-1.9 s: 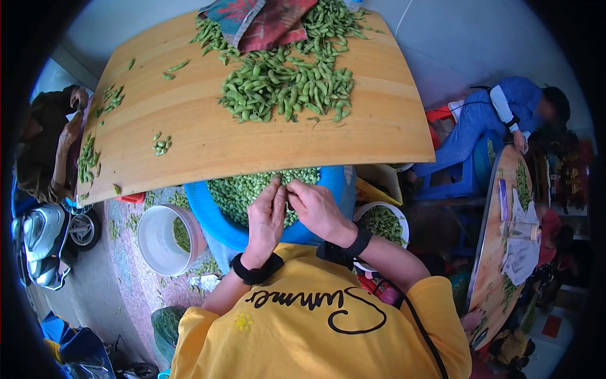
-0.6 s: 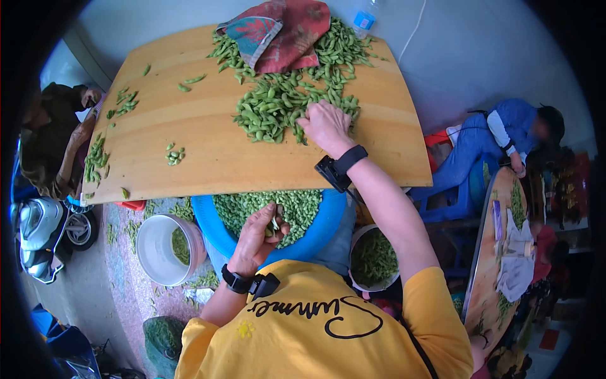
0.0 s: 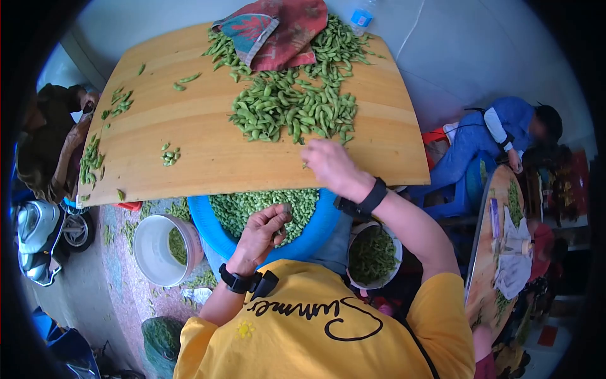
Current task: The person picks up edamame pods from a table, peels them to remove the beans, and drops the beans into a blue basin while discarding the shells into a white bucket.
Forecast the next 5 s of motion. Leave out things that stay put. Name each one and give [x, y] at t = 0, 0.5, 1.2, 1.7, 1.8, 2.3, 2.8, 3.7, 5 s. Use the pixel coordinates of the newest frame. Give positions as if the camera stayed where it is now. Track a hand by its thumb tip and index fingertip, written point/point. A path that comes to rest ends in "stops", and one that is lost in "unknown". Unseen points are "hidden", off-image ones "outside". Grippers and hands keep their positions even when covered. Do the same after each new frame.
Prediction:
green edamame pod: [306, 163] [289, 194] [289, 257] hidden hidden hidden hidden hidden hidden
green edamame pod: hidden hidden hidden [288, 213] [288, 214] [283, 226] [284, 218] [263, 207] hidden
left hand: [285, 209]/[291, 205] [287, 196]/[285, 209] [287, 265]/[286, 265] [154, 241]/[152, 237] [159, 246]/[154, 248] [278, 227]/[284, 225] [281, 220]/[285, 223] [255, 206]/[259, 203] [277, 195]/[277, 182]
right hand: [311, 164]/[310, 161] [297, 197]/[293, 197] [291, 257]/[293, 253] [293, 212]/[284, 210] [293, 215]/[284, 210] [290, 225]/[289, 231] [290, 217]/[289, 226] [290, 211]/[286, 193] [291, 182]/[293, 181]

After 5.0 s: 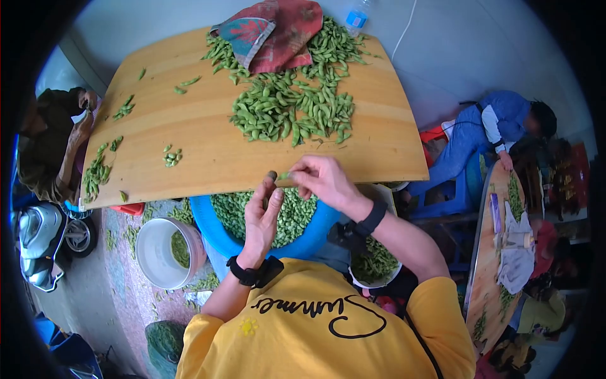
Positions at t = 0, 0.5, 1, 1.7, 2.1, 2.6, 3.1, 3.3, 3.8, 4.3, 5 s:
green edamame pod: [283, 177] [282, 210] [278, 211] hidden hidden hidden hidden hidden hidden hidden hidden
green edamame pod: hidden hidden hidden [287, 205] [291, 209] [291, 205] [284, 207] [284, 205] [280, 208] [272, 204] [296, 219]
left hand: [277, 192]/[278, 179] [265, 195]/[285, 199] [272, 205]/[282, 208] [277, 203]/[288, 200] [286, 210]/[289, 221] [277, 203]/[283, 198] [280, 207]/[287, 199] [279, 207]/[285, 199] [280, 214]/[279, 194] [275, 205]/[267, 186] [289, 217]/[295, 212]
right hand: [291, 179]/[293, 178] [288, 218]/[287, 233] [322, 173]/[312, 184] [299, 213]/[296, 205] [301, 213]/[303, 212] [299, 205]/[305, 200] [287, 205]/[295, 216] [289, 210]/[299, 210] [291, 202]/[296, 205] [277, 205]/[286, 209] [300, 227]/[291, 171]

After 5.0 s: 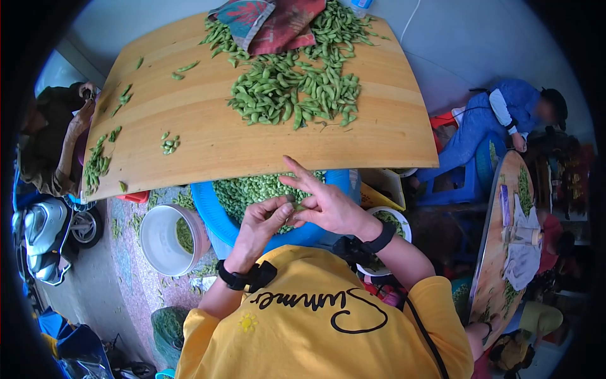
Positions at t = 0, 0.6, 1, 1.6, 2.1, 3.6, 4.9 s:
green edamame pod: [296, 207] [258, 210] hidden hidden hidden hidden hidden
green edamame pod: hidden [294, 193] [291, 199] [290, 200] [288, 197] [291, 200] [279, 195]
left hand: [289, 205]/[296, 199] [251, 187]/[263, 203] [280, 197]/[288, 188] [284, 195]/[289, 190] [282, 200]/[289, 186] [287, 203]/[293, 194] [274, 196]/[280, 194]
right hand: [300, 215]/[290, 156] [298, 196]/[295, 194] [299, 204]/[294, 201] [294, 207]/[300, 209] [295, 204]/[296, 198] [300, 205]/[301, 199] [285, 200]/[297, 199]

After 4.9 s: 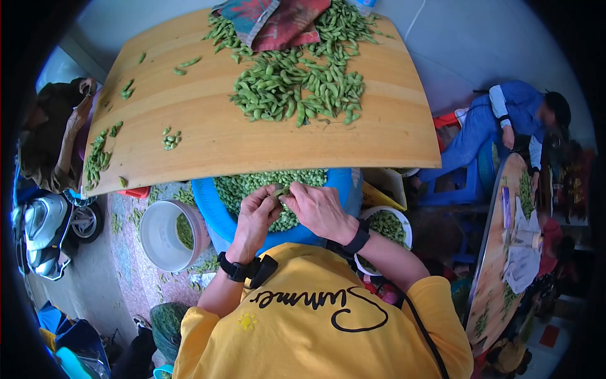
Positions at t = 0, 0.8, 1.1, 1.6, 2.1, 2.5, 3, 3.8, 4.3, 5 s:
green edamame pod: [280, 192] [163, 227] hidden hidden hidden hidden hidden hidden hidden hidden
green edamame pod: [301, 114] [301, 114] [301, 116] [307, 115] [305, 123] [287, 162] [289, 192] hidden hidden hidden
left hand: [275, 194]/[282, 192] [159, 229]/[160, 219] [148, 225]/[133, 224] [215, 193]/[212, 182] [249, 190]/[249, 179] [281, 172]/[274, 173] [288, 201]/[280, 209] [142, 233]/[148, 228] [278, 202]/[285, 206] [284, 210]/[285, 197]
right hand: [286, 198]/[298, 197] [300, 176]/[291, 160] [309, 115]/[300, 111] [307, 113]/[305, 109] [307, 137]/[309, 136] [294, 161]/[297, 162] [299, 197]/[299, 192] [302, 200]/[295, 198] [291, 218]/[289, 215] [298, 199]/[296, 207]

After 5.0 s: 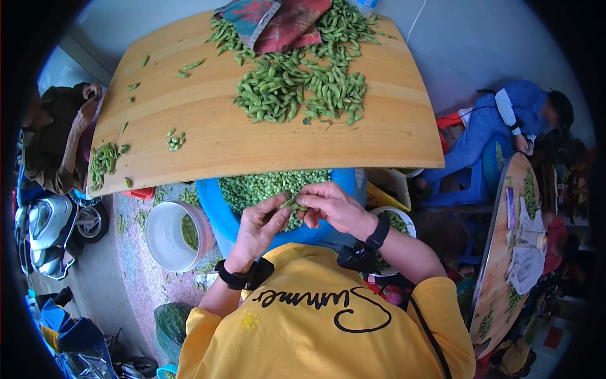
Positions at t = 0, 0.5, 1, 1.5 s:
green edamame pod: [291, 203] [289, 190] [289, 196] [286, 200]
left hand: [286, 210]/[287, 197] [294, 196]/[295, 186] [282, 197]/[286, 188] [278, 189]/[286, 195]
right hand: [300, 199]/[298, 207] [296, 196]/[293, 194] [297, 200]/[295, 202] [292, 194]/[297, 192]

